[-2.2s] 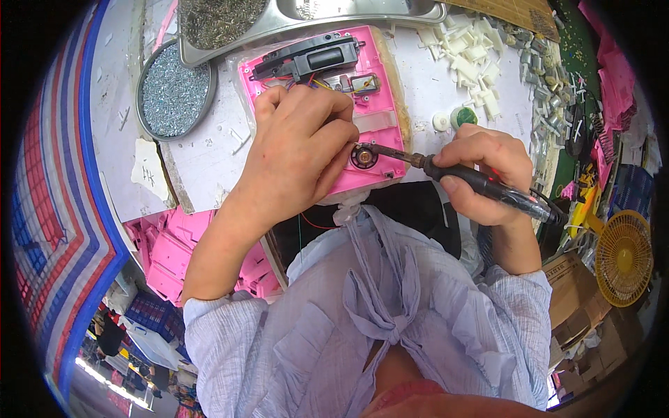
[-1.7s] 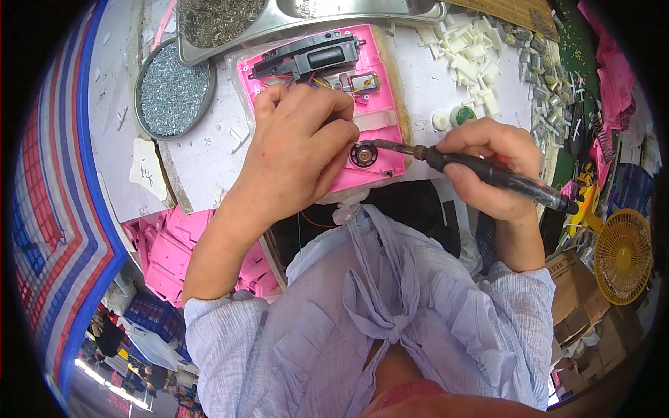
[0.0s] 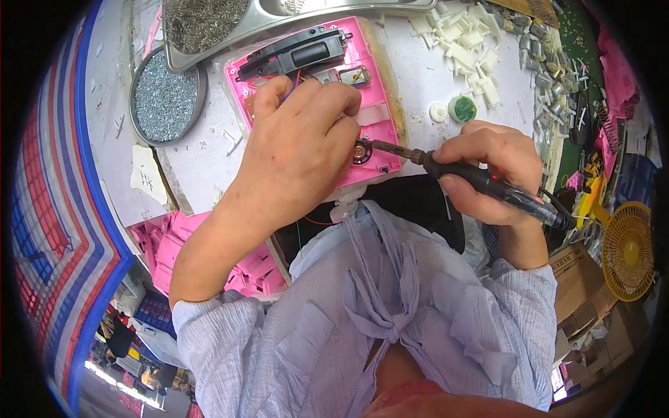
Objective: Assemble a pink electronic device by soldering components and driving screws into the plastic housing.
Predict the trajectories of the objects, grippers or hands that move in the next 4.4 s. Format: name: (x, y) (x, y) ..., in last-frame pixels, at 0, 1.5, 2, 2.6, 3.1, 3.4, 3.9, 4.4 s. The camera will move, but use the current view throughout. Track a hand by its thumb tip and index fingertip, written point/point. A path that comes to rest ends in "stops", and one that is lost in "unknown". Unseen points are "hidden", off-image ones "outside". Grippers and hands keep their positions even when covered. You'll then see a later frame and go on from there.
black soldering iron: (479, 180) (568, 211) (617, 215) (635, 263) (625, 162) stops
left hand: (342, 142)/(344, 134) (348, 165)/(360, 151) (336, 167)/(319, 137) (294, 159)/(293, 130) (288, 150)/(285, 135) (336, 110)/(343, 92) (332, 100)/(337, 75) (327, 99)/(326, 86)
right hand: (442, 177)/(442, 154) (511, 175)/(520, 148) (616, 219)/(615, 201) (623, 239)/(623, 239) (600, 168)/(591, 151) (436, 100)/(436, 89) (361, 75)/(384, 66) (369, 79)/(388, 72)

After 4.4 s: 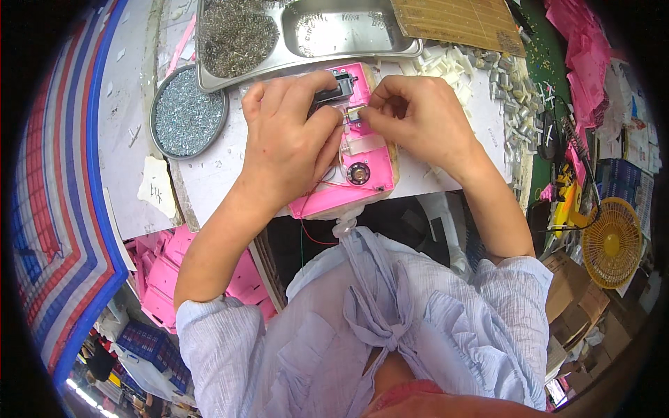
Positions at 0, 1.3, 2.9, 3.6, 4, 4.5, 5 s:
pink plastic cover: hidden hidden (597, 78) (323, 104) (328, 138) stops
left hand: (334, 130)/(334, 119) (343, 121)/(344, 112) (340, 102)/(345, 80) (290, 145)/(282, 95) (320, 178)/(265, 116) (302, 185)/(268, 144) (177, 133)/(171, 130)
right hand: (368, 115)/(382, 109) (404, 105)/(406, 107) unknown

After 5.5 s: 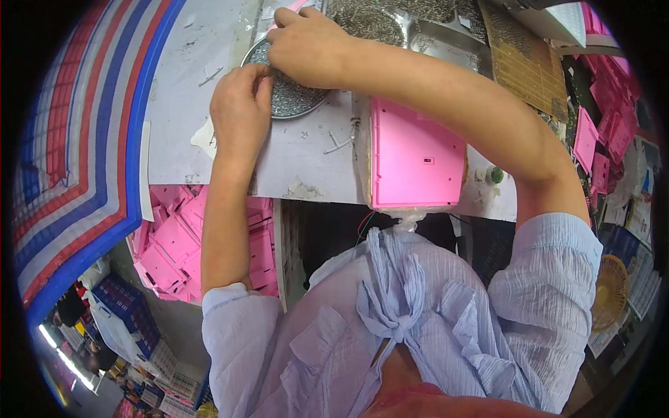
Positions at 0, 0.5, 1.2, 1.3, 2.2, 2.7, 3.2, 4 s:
left hand: (268, 77)/(265, 73) (311, 92)/(301, 96) (383, 105)/(367, 106) (380, 111)/(364, 108) (273, 76)/(270, 77) (269, 84)/(260, 86) (431, 182)/(432, 176) (438, 189)/(431, 177)
right hand: (294, 63)/(292, 58) (285, 53)/(285, 48) (478, 105)/(472, 101) (471, 97)/(465, 92) (290, 57)/(296, 53) (378, 45)/(370, 40) (481, 158)/(475, 155) (449, 154)/(448, 139)

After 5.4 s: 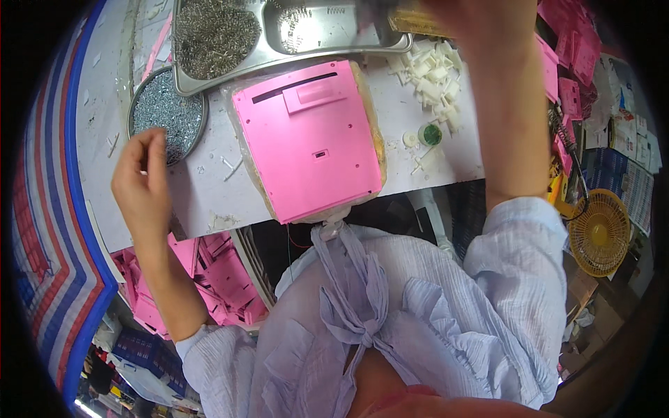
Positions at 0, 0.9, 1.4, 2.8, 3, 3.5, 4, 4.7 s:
gray electric screwdriver: hidden (567, 147) (574, 178) (533, 114) (588, 190) (565, 247) (520, 181) (512, 249)
left hand: (161, 134)/(161, 129) (357, 141)/(349, 125) (346, 172)/(336, 175) (336, 148)/(343, 121) (387, 163)/(398, 131) (368, 186)/(360, 183) (169, 118)/(165, 116) (176, 131)/(173, 136)

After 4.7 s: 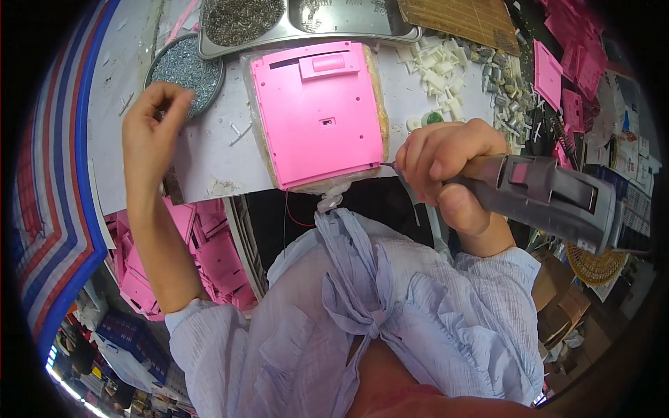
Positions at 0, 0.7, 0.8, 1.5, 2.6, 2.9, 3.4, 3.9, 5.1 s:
gray electric screwdriver: (512, 193) (474, 189) (475, 183) outside outside outside (291, 31) outside (198, 32)
left hand: (187, 97)/(183, 102) (317, 146)/(306, 144) (317, 147)/(306, 144) (321, 156)/(306, 154) (313, 141)/(303, 139) (310, 136)/(299, 128) (290, 139)/(284, 130) (237, 122)/(223, 125) (282, 151)/(272, 141)
right hand: (448, 200)/(442, 164) (375, 175)/(403, 158) (381, 171)/(410, 155) outside/(401, 10) outside (535, 55)/outside (262, 116)/(278, 72) outside (180, 60)/(202, 45)

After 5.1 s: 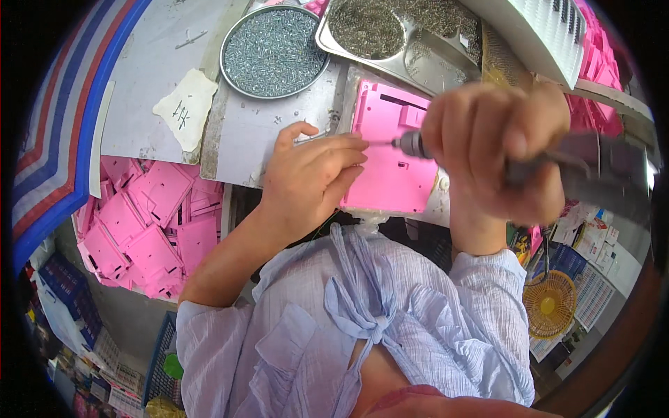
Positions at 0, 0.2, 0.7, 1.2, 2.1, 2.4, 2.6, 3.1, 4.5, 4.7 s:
pink housing base with electronics: (395, 152) (395, 152) (395, 152) (395, 152) (395, 152) (395, 152) (395, 152) (395, 152) (392, 175) (165, 228)
pink plastic cover: (395, 149) (395, 149) (395, 149) (395, 149) (395, 149) (395, 149) (395, 149) (395, 149) (385, 173) (160, 226)
gray electric screwdriver: (528, 165) (510, 187) (510, 197) (494, 191) (476, 257) (476, 257) (460, 266) (545, 248) (569, 248) (556, 231)
left hand: (352, 172)/(354, 161) (349, 170)/(350, 159) (353, 164)/(355, 156) (252, 68)/(248, 59) (340, 194)/(347, 185) (341, 201)/(358, 181) (334, 194)/(359, 172) (361, 189)/(394, 167) (374, 159)/(374, 130) (146, 247)/(131, 248)
right hand: (519, 172)/(485, 131) (523, 227)/(477, 172) (540, 230)/(502, 177) (440, 196)/(440, 164) (468, 296)/(444, 233) (431, 287)/(426, 239) (382, 272)/(394, 244) (522, 250)/(522, 220) (581, 261)/(583, 243) (570, 233)/(567, 219)

